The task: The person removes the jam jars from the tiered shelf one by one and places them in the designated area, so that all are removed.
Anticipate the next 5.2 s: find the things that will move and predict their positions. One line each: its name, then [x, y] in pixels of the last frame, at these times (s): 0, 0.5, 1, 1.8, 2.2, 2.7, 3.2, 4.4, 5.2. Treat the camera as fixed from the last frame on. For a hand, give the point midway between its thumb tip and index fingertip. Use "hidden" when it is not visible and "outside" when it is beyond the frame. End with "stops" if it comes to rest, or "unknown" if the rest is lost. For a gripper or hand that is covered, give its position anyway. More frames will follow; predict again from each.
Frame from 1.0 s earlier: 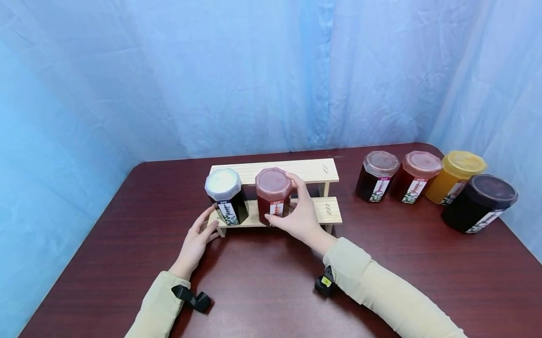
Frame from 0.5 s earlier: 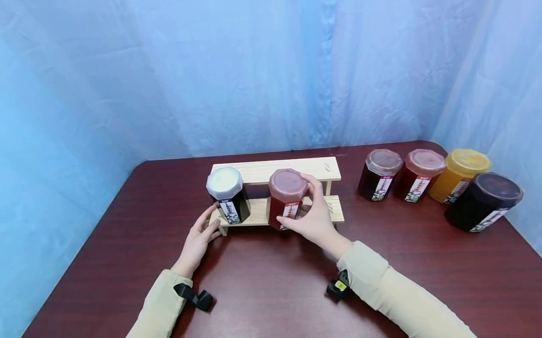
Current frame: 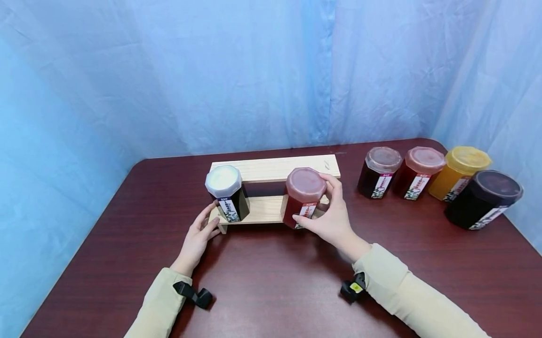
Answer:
red jam jar with pink lid: [303, 197] [326, 196] [350, 200] [384, 206] [392, 212] [413, 209] [433, 204] stops
right hand: [311, 195] [334, 194] [358, 201] [391, 204] [397, 207] [418, 202] [438, 197] [439, 193] [444, 194]

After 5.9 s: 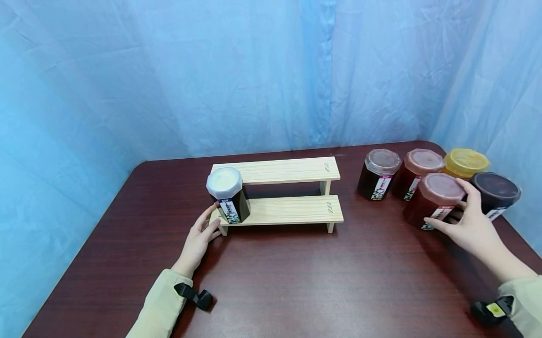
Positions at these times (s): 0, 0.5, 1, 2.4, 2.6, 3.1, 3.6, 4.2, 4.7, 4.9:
right hand: [443, 197] [445, 201] [451, 205] [397, 213] [385, 210] [356, 206] [329, 206] [296, 201] [261, 203] [254, 200]

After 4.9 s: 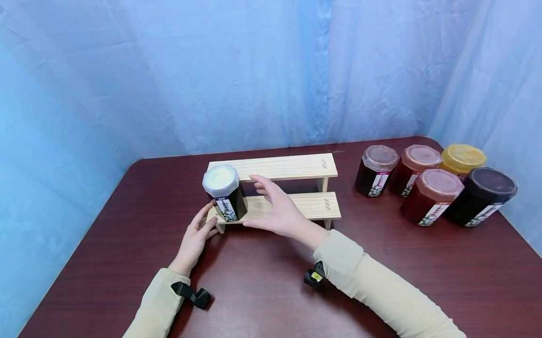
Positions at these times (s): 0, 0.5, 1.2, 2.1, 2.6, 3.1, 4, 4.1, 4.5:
dark jam jar with white lid: [225, 192] [225, 192] [225, 193] [224, 191] [224, 191] [225, 191] [242, 194] [247, 194] [262, 194]
right hand: [251, 198] [235, 195] [232, 196] [229, 194] [230, 194] [231, 194] [249, 194] [253, 194] [269, 193]

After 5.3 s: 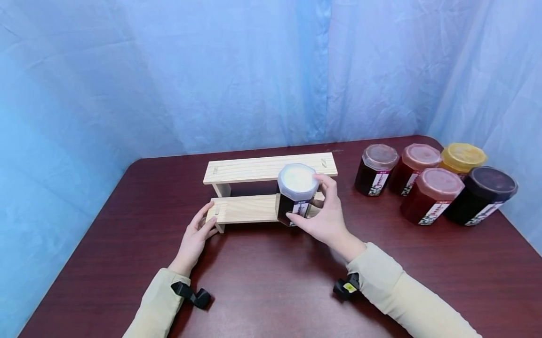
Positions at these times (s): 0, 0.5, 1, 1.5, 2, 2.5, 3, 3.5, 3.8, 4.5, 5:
dark jam jar with white lid: [296, 194] [324, 194] [346, 197] [366, 194] [374, 199] [377, 200] [383, 202] [383, 202] [383, 202] [383, 201] [384, 197]
right hand: [306, 195] [334, 196] [354, 197] [373, 194] [381, 197] [382, 197] [388, 197] [387, 197] [389, 196] [391, 195] [392, 192]

